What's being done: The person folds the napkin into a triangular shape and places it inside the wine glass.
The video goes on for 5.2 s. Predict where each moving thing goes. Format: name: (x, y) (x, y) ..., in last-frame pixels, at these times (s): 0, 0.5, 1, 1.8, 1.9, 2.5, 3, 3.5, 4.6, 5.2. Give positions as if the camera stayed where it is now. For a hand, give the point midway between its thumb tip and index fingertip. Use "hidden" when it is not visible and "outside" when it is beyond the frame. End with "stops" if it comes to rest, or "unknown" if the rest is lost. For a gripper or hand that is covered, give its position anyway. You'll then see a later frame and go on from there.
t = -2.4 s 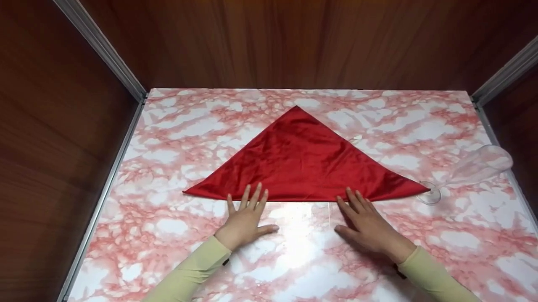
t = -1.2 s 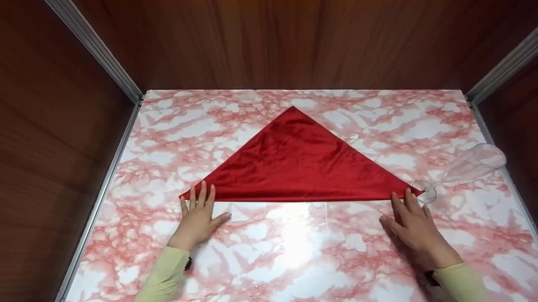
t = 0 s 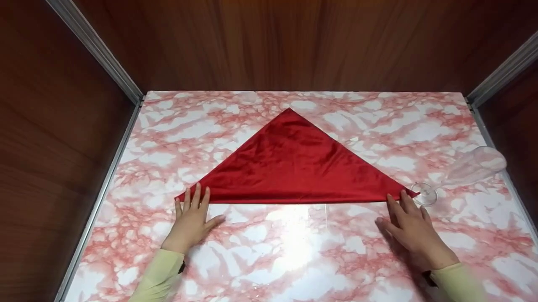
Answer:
red satin napkin: (293, 166) (293, 166) (293, 166) (293, 166) (293, 166) (292, 164) (296, 158) (292, 153) (289, 155) (288, 155)
right hand: (387, 204) (352, 205) (305, 207) (254, 200) (253, 198) (257, 195) (269, 192) (280, 199) (303, 201) (275, 219)

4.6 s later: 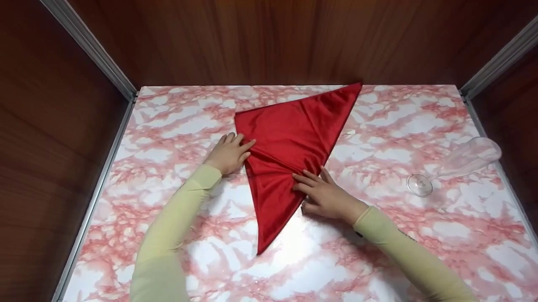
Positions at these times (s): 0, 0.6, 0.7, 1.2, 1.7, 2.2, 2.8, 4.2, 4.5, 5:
red satin napkin: (288, 149) (286, 149) (286, 148) (287, 148) (288, 149) (291, 154) (288, 157) (302, 159) stops
left hand: (257, 145) (256, 133) unknown
right hand: (302, 195) (274, 213) (267, 219) (260, 224) (266, 222) (280, 226) (296, 226) (341, 214) (331, 217) (330, 215)

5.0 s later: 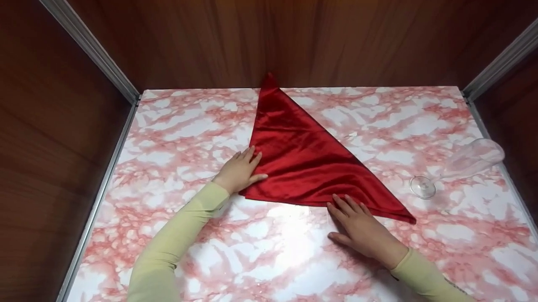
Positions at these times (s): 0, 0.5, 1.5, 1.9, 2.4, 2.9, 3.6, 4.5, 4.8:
left hand: (268, 162) (266, 175) (298, 218) (302, 222) unknown
right hand: (332, 217) (342, 209) (363, 178) (354, 192) (337, 226) (328, 236) (326, 249) (340, 213) (319, 192)

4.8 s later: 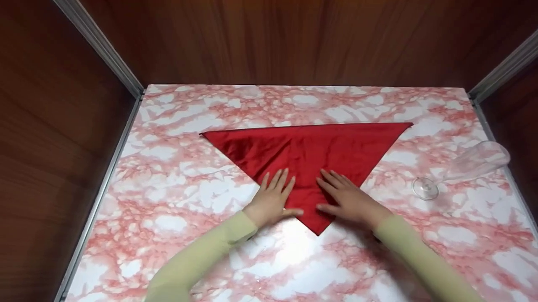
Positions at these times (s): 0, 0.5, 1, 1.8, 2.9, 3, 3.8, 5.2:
left hand: (303, 191) (303, 151) (289, 141) (238, 136) unknown
right hand: (321, 191) (308, 152) (317, 140) (372, 130) unknown

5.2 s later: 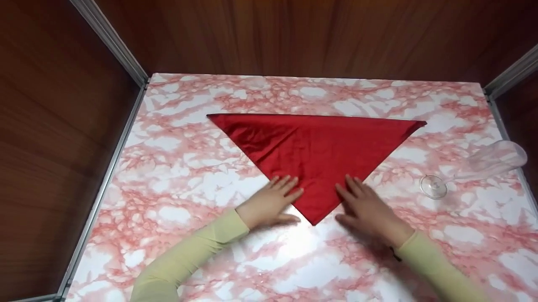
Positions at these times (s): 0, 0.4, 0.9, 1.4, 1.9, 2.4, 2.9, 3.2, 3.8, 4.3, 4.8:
left hand: (305, 202) (315, 224) (314, 225) (314, 224) (316, 221) (317, 216) (317, 212) (316, 208) (317, 205) (317, 200) (314, 197)
right hand: (340, 198) (325, 224) (322, 225) (319, 223) (317, 219) (319, 216) (319, 214) (317, 215) (319, 209) (327, 204) (321, 205)

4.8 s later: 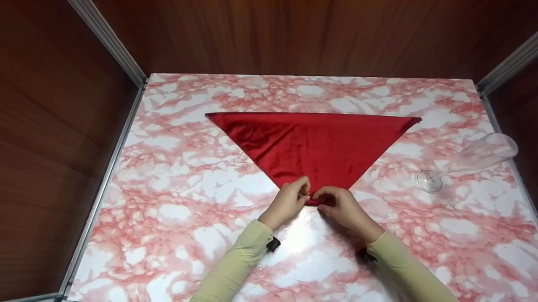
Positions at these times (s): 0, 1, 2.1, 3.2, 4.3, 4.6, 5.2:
left hand: (312, 193) (314, 194) (313, 187) (311, 183) (313, 187) (315, 185) (316, 181)
right hand: (319, 200) (321, 195) (321, 187) (320, 187) (320, 185) (320, 184) (321, 179)

